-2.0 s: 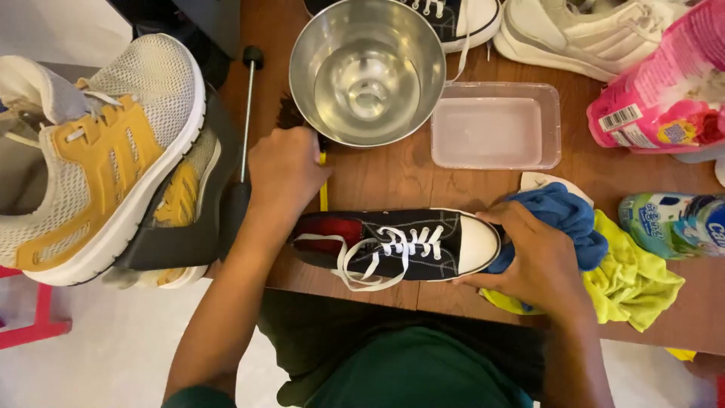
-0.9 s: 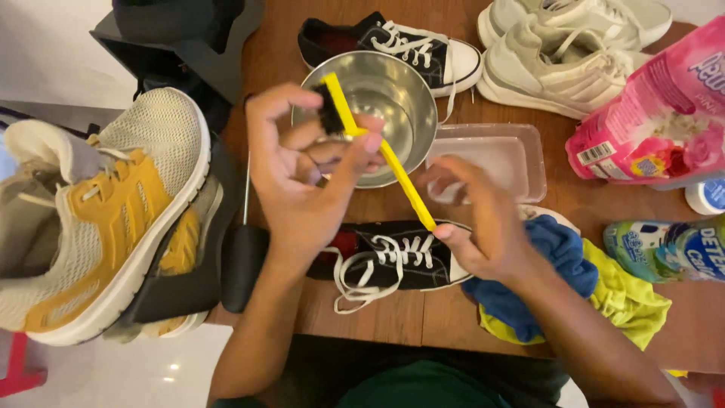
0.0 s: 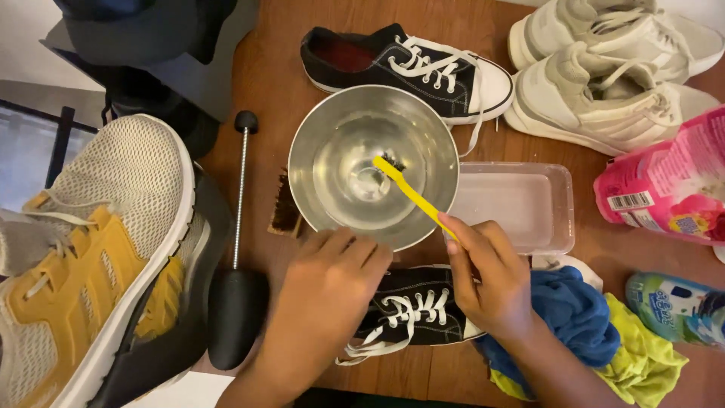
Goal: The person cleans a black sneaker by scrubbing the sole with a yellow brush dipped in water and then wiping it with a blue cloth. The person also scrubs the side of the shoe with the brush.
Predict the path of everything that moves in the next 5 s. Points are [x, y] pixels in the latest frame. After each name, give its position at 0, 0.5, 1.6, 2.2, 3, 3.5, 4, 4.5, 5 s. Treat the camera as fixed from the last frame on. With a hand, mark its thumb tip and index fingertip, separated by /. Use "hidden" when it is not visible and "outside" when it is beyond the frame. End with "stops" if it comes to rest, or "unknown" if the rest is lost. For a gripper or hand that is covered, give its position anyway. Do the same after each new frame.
yellow brush with black bristles: [424, 204] [406, 217] [418, 222] [450, 211] [511, 194] [550, 202] [545, 213] [547, 217] [551, 220]
left hand: [370, 260]/[372, 273] [361, 266]/[375, 268] [392, 267]/[385, 260] [394, 272]/[377, 275] [408, 348]/[427, 282] [476, 393]/[485, 314] [478, 296]/[481, 275] [482, 289]/[475, 268] [485, 290]/[477, 267]
right hand: [455, 241]/[445, 216] [440, 245]/[426, 232] [439, 240]/[427, 234] [496, 244]/[488, 229] [581, 220]/[563, 189] [606, 211]/[575, 203] [577, 189]/[579, 220] [579, 189]/[587, 219] [589, 192]/[598, 226]

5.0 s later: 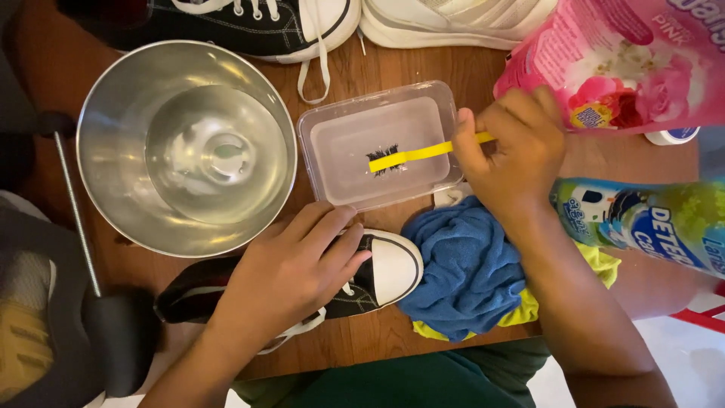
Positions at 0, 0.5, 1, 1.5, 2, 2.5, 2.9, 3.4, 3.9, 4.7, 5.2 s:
yellow brush with black bristles: [436, 150] [435, 160] [439, 146] [436, 154] [421, 167] [422, 162] [415, 177] [417, 184] [426, 291] [390, 262] [345, 293]
black canvas sneaker with white toe cap: [294, 278] [294, 278] [294, 278] [294, 278] [294, 278] [307, 336] [299, 305] [302, 306] [286, 310] [285, 306] [284, 303]
left hand: [367, 251]/[350, 228] [363, 247]/[352, 226] [362, 250]/[351, 229] [359, 250]/[344, 250] [280, 339]/[262, 312] [277, 386]/[287, 354] [293, 349]/[276, 286] [335, 368]/[277, 305] [302, 365]/[275, 278] [288, 353]/[267, 277] [292, 354]/[269, 276]
right hand: [469, 104]/[486, 144] [482, 109]/[496, 155] [484, 105]/[497, 155] [470, 134]/[487, 154] [437, 157]/[459, 164] [441, 156]/[457, 161] [433, 164]/[454, 171] [431, 170]/[453, 173] [430, 281]/[464, 281] [389, 261]/[413, 252] [344, 296]/[361, 287]

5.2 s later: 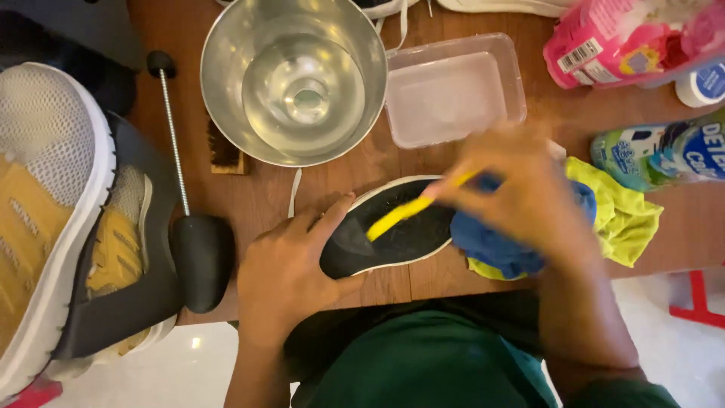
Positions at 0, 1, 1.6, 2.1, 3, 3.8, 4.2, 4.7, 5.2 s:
yellow brush with black bristles: [428, 199] [472, 203] [480, 210] [484, 195] [481, 204] [475, 219] [483, 201] [445, 218] [452, 205]
right hand: [427, 202]/[444, 193] [479, 207]/[493, 192] [482, 208]/[501, 201] [478, 199]/[496, 190] [479, 196]/[496, 189] [477, 219]/[481, 207] [485, 202]/[497, 184] [448, 217]/[447, 207] [451, 200]/[472, 184]

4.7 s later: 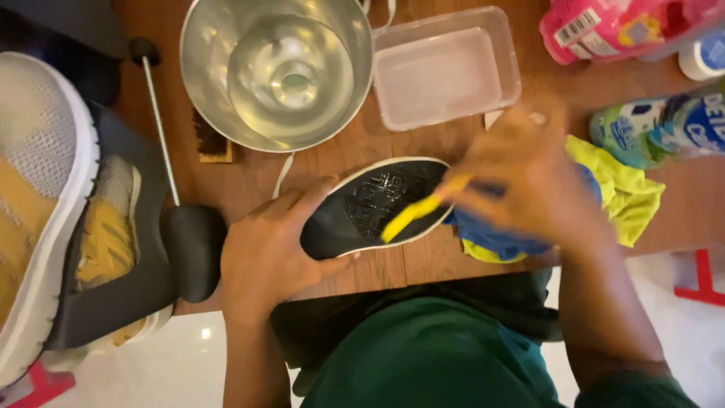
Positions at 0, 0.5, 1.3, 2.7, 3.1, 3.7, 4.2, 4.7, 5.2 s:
yellow brush with black bristles: [436, 199] [443, 186] [461, 143] [474, 164] [471, 163] [453, 191] [457, 165] [479, 151] [470, 180]
black canvas sneaker with white toe cap: [333, 222] [341, 222] [358, 221] [353, 218] [351, 219] [350, 217] stops
left hand: [351, 255]/[332, 182] [360, 253]/[336, 177] [402, 231]/[360, 174] [401, 234]/[355, 170] [402, 235]/[355, 170] [405, 235]/[353, 173] [413, 235]/[357, 167] [409, 234]/[358, 164] [413, 239]/[358, 163]
right hand: [439, 199]/[438, 189] [442, 181]/[463, 164] [466, 104]/[481, 115] [481, 121]/[505, 145] [468, 124]/[487, 150] [444, 160]/[468, 188] [467, 136]/[476, 148] [478, 121]/[489, 137] [444, 156]/[480, 172]

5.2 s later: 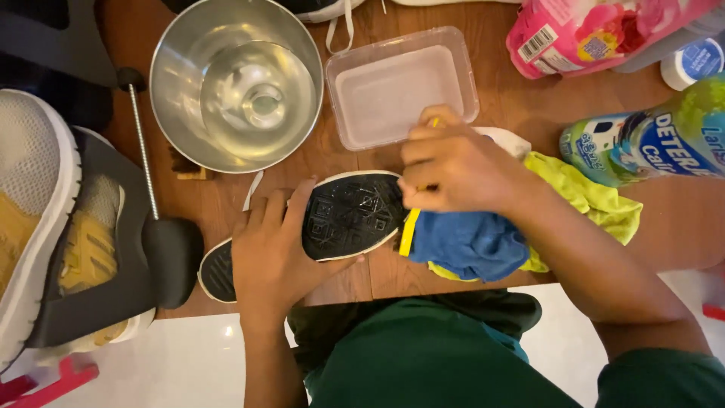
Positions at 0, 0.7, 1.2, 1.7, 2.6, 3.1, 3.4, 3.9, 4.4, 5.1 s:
yellow brush with black bristles: [417, 199] [385, 232] [391, 196] [424, 164] [435, 128] [430, 99] [429, 96] [432, 92] [448, 88] [453, 94]
black canvas sneaker with white toe cap: [304, 229] [299, 232] [300, 232] [305, 231] [305, 249] [319, 211] [317, 209] [311, 206] [314, 207] [300, 215]
left hand: [367, 255]/[311, 183] [362, 248]/[308, 185] [358, 246]/[306, 187] [355, 247]/[308, 179] [355, 254]/[312, 198] [356, 246]/[349, 158] [381, 236]/[385, 138] [380, 231]/[372, 136] [378, 235]/[373, 145] [362, 241]/[357, 155]
right hand: [392, 176]/[428, 191] [366, 195]/[401, 208] [397, 162]/[414, 192] [422, 127]/[443, 153] [448, 116]/[459, 136] [439, 109]/[454, 101] [436, 99]/[445, 102] [434, 94]/[444, 102] [446, 88]/[462, 89] [444, 82]/[464, 98]

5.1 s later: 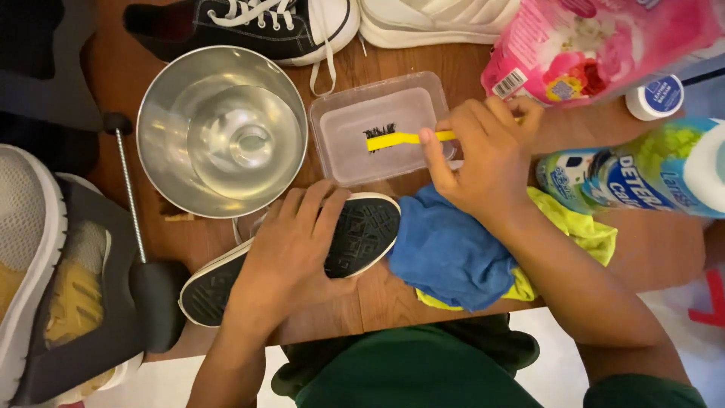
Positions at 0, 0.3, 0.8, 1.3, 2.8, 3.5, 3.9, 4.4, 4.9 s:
yellow brush with black bristles: [433, 137] [431, 155] [420, 182] [408, 233] [404, 272] [434, 225] [418, 211] [397, 223] [373, 261]
black canvas sneaker with white toe cap: [291, 255] [298, 287] [299, 282] [297, 279] [290, 283] [332, 293] [333, 304] [323, 293] [320, 295]
left hand: [353, 276]/[344, 194] [353, 316]/[358, 236] [378, 311]/[361, 226] [377, 308]/[360, 223] [381, 315]/[359, 228] [343, 299]/[313, 260] [332, 249]/[340, 205] [320, 237]/[332, 202] [318, 237]/[331, 201]
right hand: [424, 126]/[444, 139] [428, 130]/[452, 154] [415, 154]/[437, 172] [397, 210]/[416, 223] [381, 247]/[420, 252] [419, 206]/[454, 214] [407, 183]/[429, 205] [378, 209]/[404, 223] [352, 253]/[381, 253]

